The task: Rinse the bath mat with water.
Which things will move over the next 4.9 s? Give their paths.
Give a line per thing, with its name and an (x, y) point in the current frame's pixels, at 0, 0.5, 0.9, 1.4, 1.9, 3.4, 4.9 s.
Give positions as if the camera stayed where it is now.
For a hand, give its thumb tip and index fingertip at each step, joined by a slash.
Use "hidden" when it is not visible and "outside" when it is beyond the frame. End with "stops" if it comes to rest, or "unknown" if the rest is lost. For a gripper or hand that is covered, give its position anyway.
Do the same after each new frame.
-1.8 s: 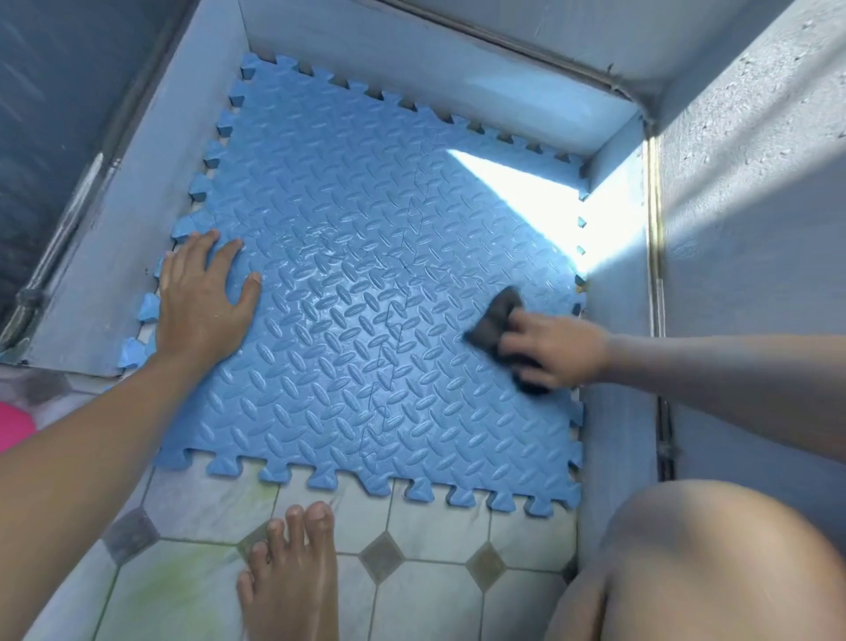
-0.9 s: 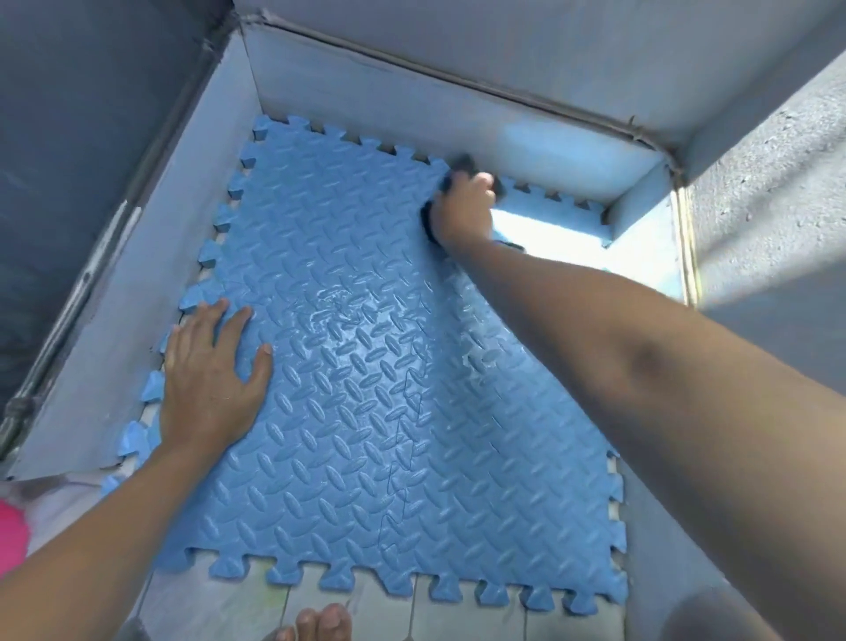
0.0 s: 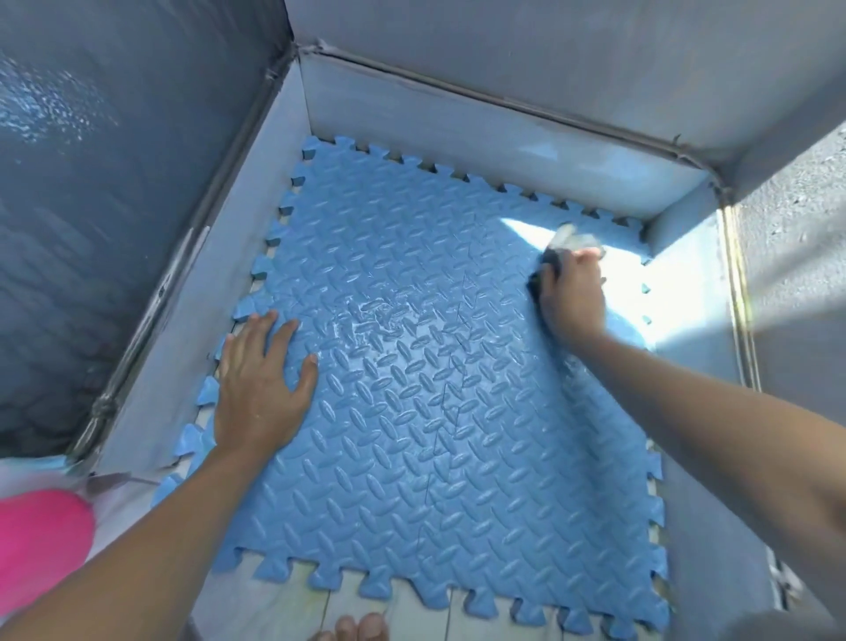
blue foam bath mat: (440, 370) (440, 370) (440, 370) (440, 370) (440, 370) (440, 370) (287, 269)
black cleaning cloth: (555, 262) (522, 226) (375, 165) (467, 246) (253, 363) outside outside
left hand: (309, 356)/(289, 325) (308, 355)/(289, 324) (308, 355)/(290, 325) (306, 366)/(286, 341) (184, 551)/(162, 535) (245, 478)/(149, 481) unknown
right hand: (548, 267)/(555, 261) (530, 236)/(539, 219) (358, 181)/(363, 172) (481, 259)/(482, 242) (271, 386)/(266, 369) (346, 421)/(299, 426) unknown

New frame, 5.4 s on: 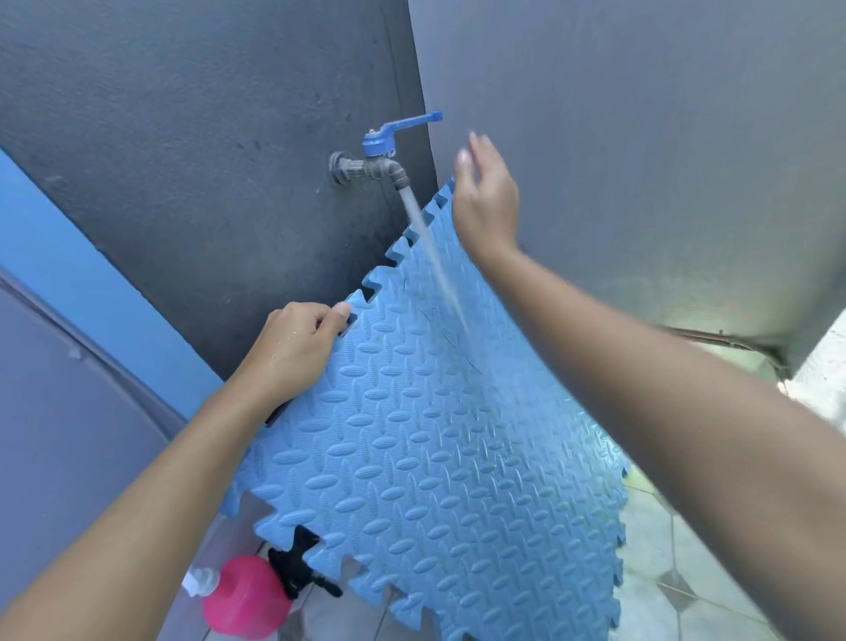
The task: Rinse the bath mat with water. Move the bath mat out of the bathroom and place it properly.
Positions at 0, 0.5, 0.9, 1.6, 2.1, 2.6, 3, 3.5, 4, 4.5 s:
blue foam bath mat: (456, 416) (463, 412) (456, 410) (450, 416) (460, 416) (458, 430) (461, 428) (532, 422) (423, 433) hidden
left hand: (344, 299)/(337, 336) (344, 303)/(342, 340) (395, 295)/(355, 317) (385, 298)/(340, 321) (386, 300)/(345, 319) (383, 303)/(342, 323) (385, 307)/(354, 332) (465, 251)/(432, 269) unknown
right hand: (461, 163)/(468, 146) (368, 507)/(384, 442) (434, 326)/(456, 300) (517, 371)/(537, 362) (563, 496)/(598, 486) (474, 129)/(438, 169) (418, 112)/(404, 153) (574, 156)/(540, 196) outside unknown

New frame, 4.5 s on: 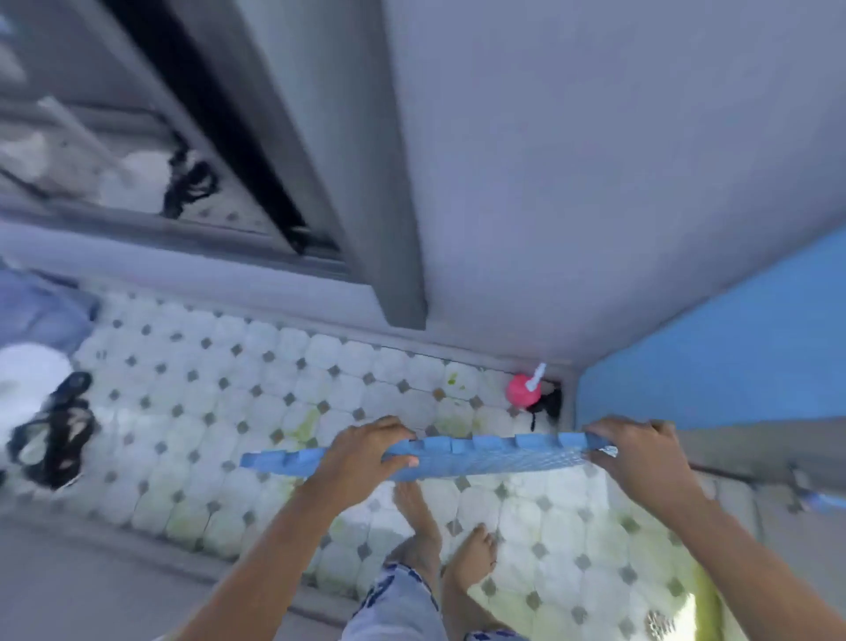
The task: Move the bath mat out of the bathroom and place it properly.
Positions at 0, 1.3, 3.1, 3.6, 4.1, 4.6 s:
blue foam bath mat: (443, 456) (236, 456) (270, 456) (270, 456) hidden hidden
black cleaning cloth: (549, 403) (549, 403) (530, 408) (575, 407) outside outside
pink spray bottle: (524, 390) (524, 390) (523, 387) (536, 393) outside outside
left hand: (418, 452)/(414, 440) (173, 469)/(159, 473) (482, 515)/(478, 501) (560, 388)/(559, 371) outside outside
right hand: (589, 462)/(587, 445) (233, 373)/(212, 364) (525, 462)/(525, 450) (587, 416)/(584, 404) outside outside

